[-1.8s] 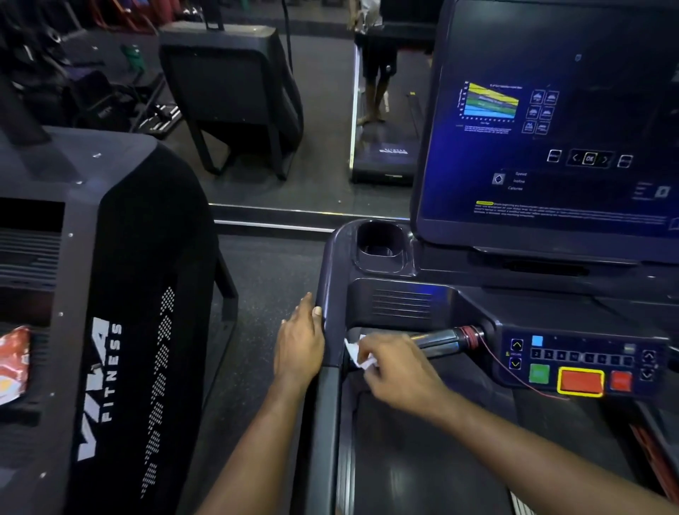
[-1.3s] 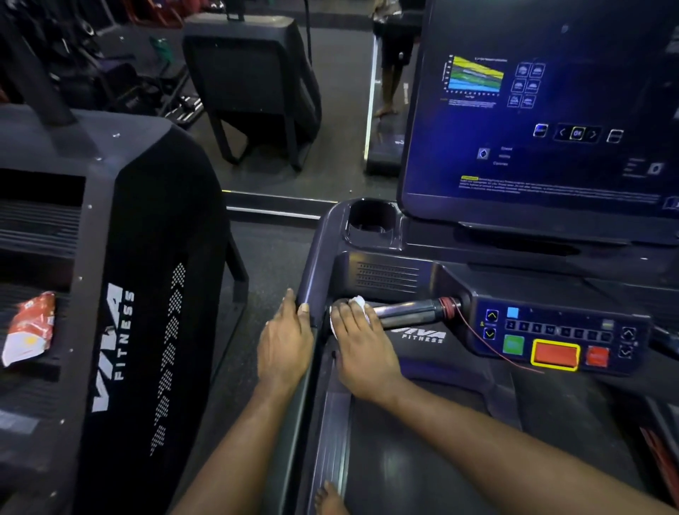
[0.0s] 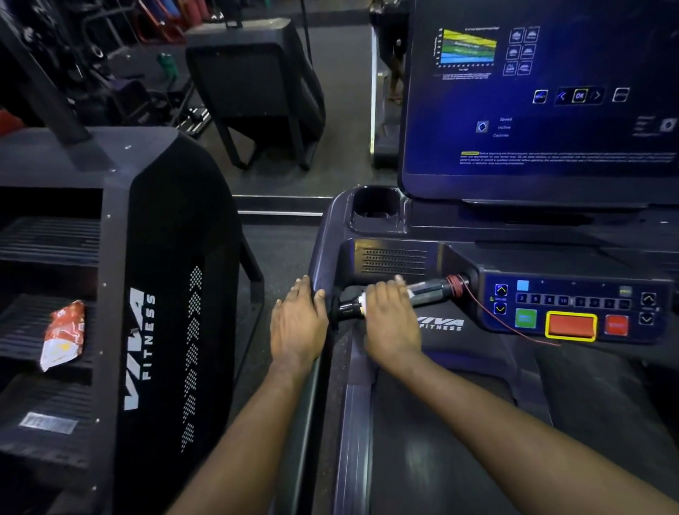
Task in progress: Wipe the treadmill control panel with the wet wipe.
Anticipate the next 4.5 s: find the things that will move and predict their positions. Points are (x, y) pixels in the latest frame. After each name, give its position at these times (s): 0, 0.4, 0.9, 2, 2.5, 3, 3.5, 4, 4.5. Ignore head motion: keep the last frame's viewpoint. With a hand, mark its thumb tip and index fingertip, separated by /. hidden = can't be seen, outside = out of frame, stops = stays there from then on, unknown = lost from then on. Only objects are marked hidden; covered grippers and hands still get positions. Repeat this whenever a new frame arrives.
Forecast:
white wet wipe: (364, 303) (407, 289) (409, 291) hidden hidden (368, 325) (360, 329) (346, 308) (354, 297)
left hand: (319, 292)/(304, 278) (319, 292)/(305, 280) (318, 293)/(306, 281) (319, 291)/(309, 283) (317, 290)/(309, 289) (314, 290)/(309, 292) (314, 290)/(310, 290) (312, 292)/(312, 298) (311, 293)/(310, 296)
right hand: (375, 329)/(378, 297) (394, 292)/(416, 288) (385, 323)/(403, 283) unknown

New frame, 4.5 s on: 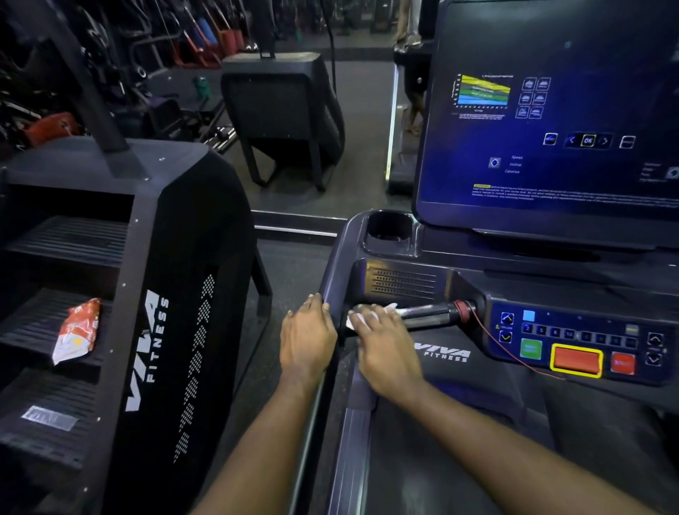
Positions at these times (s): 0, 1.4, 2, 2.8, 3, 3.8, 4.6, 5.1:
white wet wipe: (363, 314) (424, 310) (454, 281) (473, 271) (474, 268) (480, 273) (498, 278) (521, 277)
left hand: (322, 306)/(320, 309) (328, 316)/(340, 289) (398, 300)/(389, 328) (396, 295)/(387, 315) (398, 293)/(387, 312) (400, 292)/(388, 313) (441, 276)/(430, 295) (437, 289)/(427, 307)
right hand: (363, 340)/(356, 314) (457, 334)/(422, 306) (453, 289)/(454, 299) (462, 283)/(465, 269) (451, 279)/(471, 267) (458, 288)/(472, 267) (462, 294)/(491, 288) (484, 272)/(510, 284)

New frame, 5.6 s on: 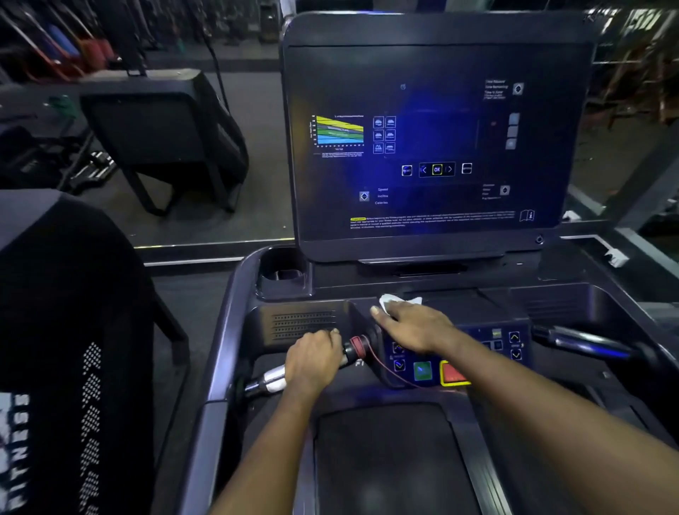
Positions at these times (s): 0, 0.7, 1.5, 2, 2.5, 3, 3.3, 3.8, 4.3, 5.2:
white wet wipe: (397, 303) (452, 297) (462, 307) (487, 306) (478, 295) (492, 291) (497, 297) (509, 289) (508, 288) (540, 319)
left hand: (332, 327)/(327, 345) (370, 316)/(374, 315) (373, 315)/(375, 315) (391, 305)/(396, 307) (396, 310)/(398, 305) (399, 310)/(396, 306) (398, 311)/(398, 308) stops
right hand: (373, 307)/(383, 302) (414, 294)/(429, 301) (427, 310)/(447, 303) (455, 310)/(474, 310) (445, 293)/(461, 300) (472, 290)/(487, 287) (474, 299)/(501, 293) (487, 285)/(500, 291) (488, 291)/(505, 288) (490, 320)/(494, 304)

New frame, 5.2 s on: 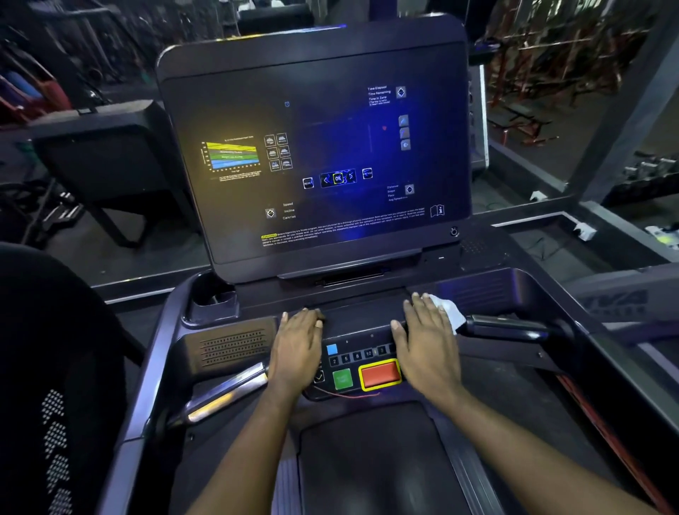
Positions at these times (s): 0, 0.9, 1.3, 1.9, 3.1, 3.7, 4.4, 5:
white wet wipe: (448, 312) (431, 330) (422, 338) (423, 355) (318, 366) (325, 352) (390, 357) (428, 359)
left hand: (316, 321)/(322, 319) (292, 357)/(277, 363) (298, 373)/(277, 367) (292, 368)/(277, 367) (266, 366)/(265, 373) (265, 366)/(265, 371) (265, 366)/(263, 372) (262, 368)/(257, 378)
right hand: (399, 320)/(411, 302) (403, 353)/(430, 332) (387, 351)/(420, 333) (393, 366)/(425, 348) (288, 404)/(314, 366) (289, 382)/(322, 350) (347, 350)/(394, 349) (390, 349)/(429, 355)

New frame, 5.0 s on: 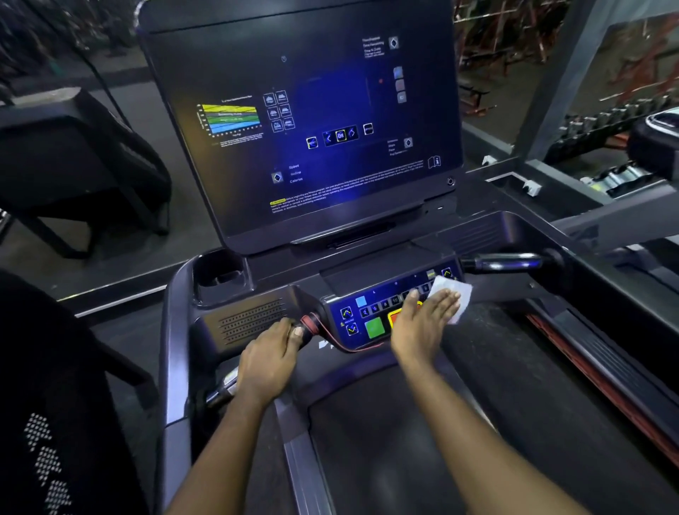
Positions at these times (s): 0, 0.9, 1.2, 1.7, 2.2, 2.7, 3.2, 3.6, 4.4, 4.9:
white wet wipe: (450, 296) (365, 317) (367, 338) (368, 353) (425, 331) (440, 325) (474, 281) (458, 274) (307, 359) (325, 337)
left hand: (296, 330)/(292, 341) (297, 330)/(292, 340) (297, 330)/(293, 343) (297, 329)/(294, 341) (332, 309)/(329, 289) (382, 298)/(375, 279) (389, 291)/(377, 285) (372, 294)/(366, 282) (309, 375)/(297, 364) (351, 331)/(326, 329)
right hand: (415, 293)/(449, 294) (332, 342)/(358, 312) (320, 360)/(368, 337) (380, 326)/(372, 322) (450, 317)/(425, 303) (474, 299)/(439, 295) (491, 260)/(455, 270) (466, 278)/(457, 278) (363, 290)/(358, 273) (368, 294)/(358, 276)

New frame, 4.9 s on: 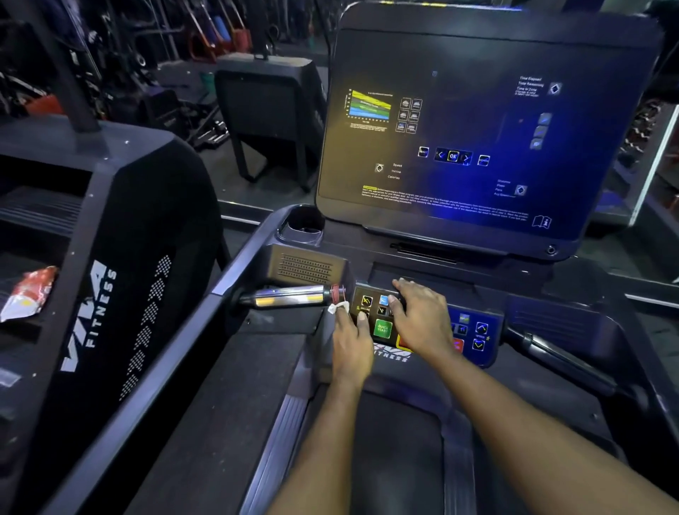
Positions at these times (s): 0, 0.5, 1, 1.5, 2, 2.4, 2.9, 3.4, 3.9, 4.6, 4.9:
white wet wipe: (338, 308) (335, 316) (339, 317) (358, 258) (438, 271) (524, 288) (507, 287) hidden hidden hidden (517, 315)
left hand: (360, 316)/(345, 304) (360, 326)/(343, 313) (355, 329)/(350, 320) (349, 257)/(352, 259) (421, 254)/(425, 256) (440, 282)/(442, 285) (443, 284)/(434, 289) (444, 286)/(440, 288) (444, 285)/(444, 280) stops
right hand: (393, 297)/(396, 280) (393, 295)/(396, 281) (394, 293)/(397, 279) (397, 292)/(401, 271) (448, 283)/(455, 282) (534, 279)/(532, 278) (479, 284)/(480, 284) (476, 286)/(498, 304) (474, 271)/(487, 294) (475, 276)/(488, 300) (483, 309)/(509, 301)

